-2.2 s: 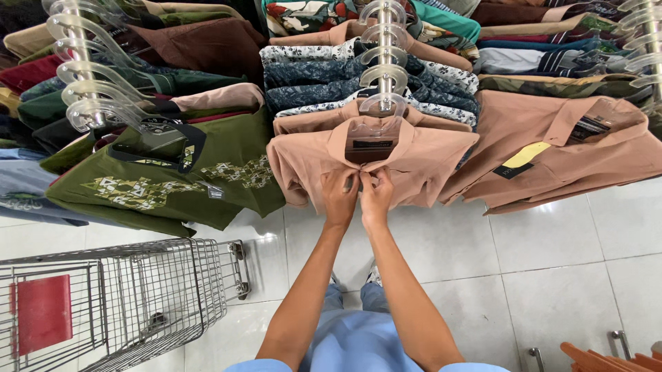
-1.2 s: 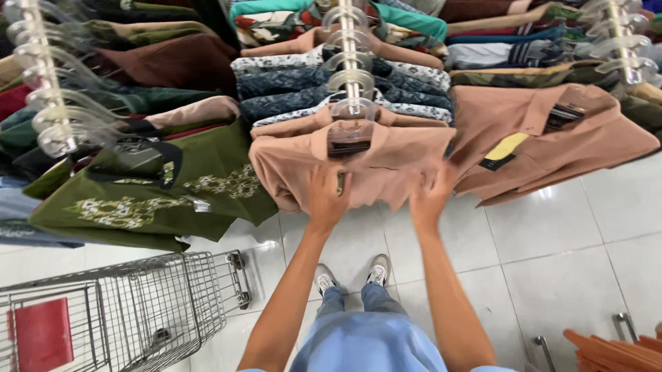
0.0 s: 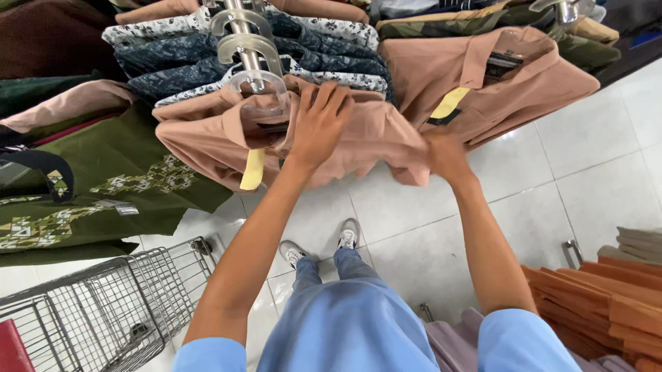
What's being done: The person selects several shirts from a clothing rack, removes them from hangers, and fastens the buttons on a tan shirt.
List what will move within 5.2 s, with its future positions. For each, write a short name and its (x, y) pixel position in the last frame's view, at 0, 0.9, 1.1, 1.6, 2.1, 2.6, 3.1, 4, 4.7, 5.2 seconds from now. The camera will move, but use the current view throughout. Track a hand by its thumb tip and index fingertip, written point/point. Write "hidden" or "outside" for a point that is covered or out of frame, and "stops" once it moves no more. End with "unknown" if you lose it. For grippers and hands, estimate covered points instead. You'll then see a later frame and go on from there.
tan button-up shirt: (290, 143) (289, 142) (285, 143) (290, 147) (278, 149) (285, 149) (279, 145) stops
left hand: (351, 99)/(347, 105) (194, 156)/(173, 152) (191, 184)/(172, 186) (169, 195)/(154, 193) (189, 152)/(178, 136) (213, 135)/(201, 128) (210, 126)/(196, 121) outside outside outside
right hand: (422, 153)/(430, 153) (197, 178)/(185, 164) (167, 162)/(173, 160) (186, 172)/(166, 157) (308, 119)/(303, 98) (323, 111)/(320, 98) (310, 101)/(314, 92) outside outside outside

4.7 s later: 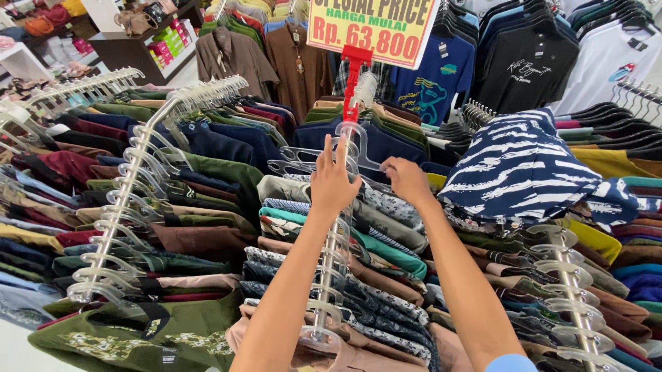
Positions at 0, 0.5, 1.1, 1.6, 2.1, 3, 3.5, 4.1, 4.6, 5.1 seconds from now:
clear plastic hanger: (357, 163) (392, 157) (465, 295) outside (311, 369) (319, 351) (311, 360) stops
left hand: (357, 177)/(342, 137) (359, 171)/(331, 137) (416, 231)/(415, 201) outside (303, 343)/(300, 338) (306, 342)/(299, 338) outside outside (505, 235)/(488, 206) (483, 188)/(483, 184)
right hand: (387, 169)/(382, 170) (430, 168)/(424, 160) (536, 355)/(528, 335) outside outside (365, 367)/(359, 363) outside outside (585, 265)/(612, 234) (531, 191)/(506, 174)

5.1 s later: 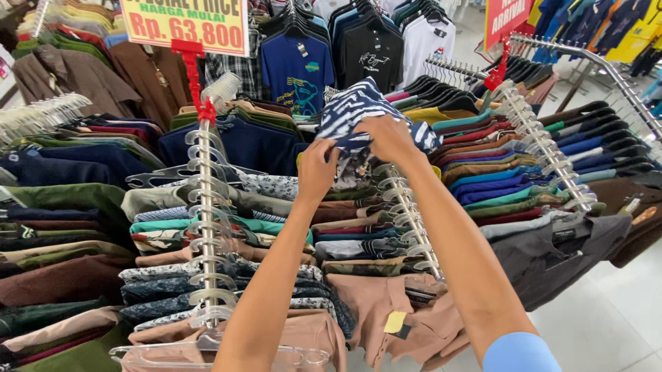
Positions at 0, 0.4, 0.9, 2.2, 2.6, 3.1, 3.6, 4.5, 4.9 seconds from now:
navy and white striped shirt: (364, 119) (369, 120) (386, 123) outside outside outside outside outside outside
left hand: (336, 147)/(337, 144) (355, 147)/(321, 137) (397, 176)/(389, 150) outside outside outside outside outside outside
right hand: (373, 143)/(353, 134) (415, 136)/(391, 122) (449, 158)/(433, 90) outside outside outside outside outside outside

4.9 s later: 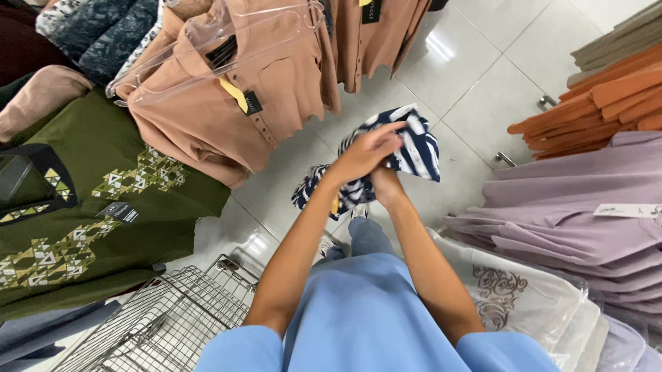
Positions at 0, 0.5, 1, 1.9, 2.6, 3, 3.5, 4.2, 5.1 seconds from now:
clear plastic hanger: (217, 43) (217, 43) (217, 43) (240, 37) (290, 133) (287, 147) (261, 173) (224, 180) (209, 140)
navy and white striped shirt: (378, 155) (322, 161) (300, 128) (246, 143) (231, 165) (215, 194) (186, 208) (203, 210) (249, 171)
left hand: (400, 143)/(406, 123) (301, 182)/(304, 173) (258, 144)/(245, 132) (217, 113)/(221, 128) (215, 132)/(211, 147) (204, 156)/(198, 169) (240, 183)/(231, 185) (192, 203)/(177, 200) (204, 169)/(194, 181)
right hand: (356, 172)/(359, 160) (358, 130)/(351, 132) (332, 96)/(336, 107) (253, 22)/(246, 12) (320, 127)/(314, 121) (319, 146)/(315, 142) (273, 176)/(267, 176) (257, 194)/(266, 160) (264, 164)/(254, 162)

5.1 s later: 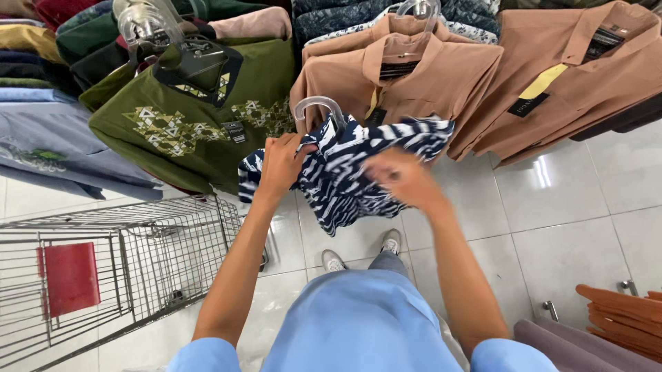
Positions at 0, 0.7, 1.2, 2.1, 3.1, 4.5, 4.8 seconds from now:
clear plastic hanger: (333, 128) (413, 64) (396, 47) (394, 59) stops
navy and white striped shirt: (346, 170) (402, 126) (397, 99) (385, 113) stops
left hand: (318, 147)/(304, 150) (347, 94)/(331, 97) (345, 75)/(333, 81) (382, 136)/(362, 126) (378, 139)/(374, 135) (374, 136)/(375, 126) (378, 132)/(378, 125)
right hand: (368, 174)/(362, 167) (469, 86)/(460, 80) (455, 60)/(450, 60) (394, 136)/(396, 130) (387, 122)/(386, 119) (381, 133)/(383, 129) (383, 133)/(383, 129)

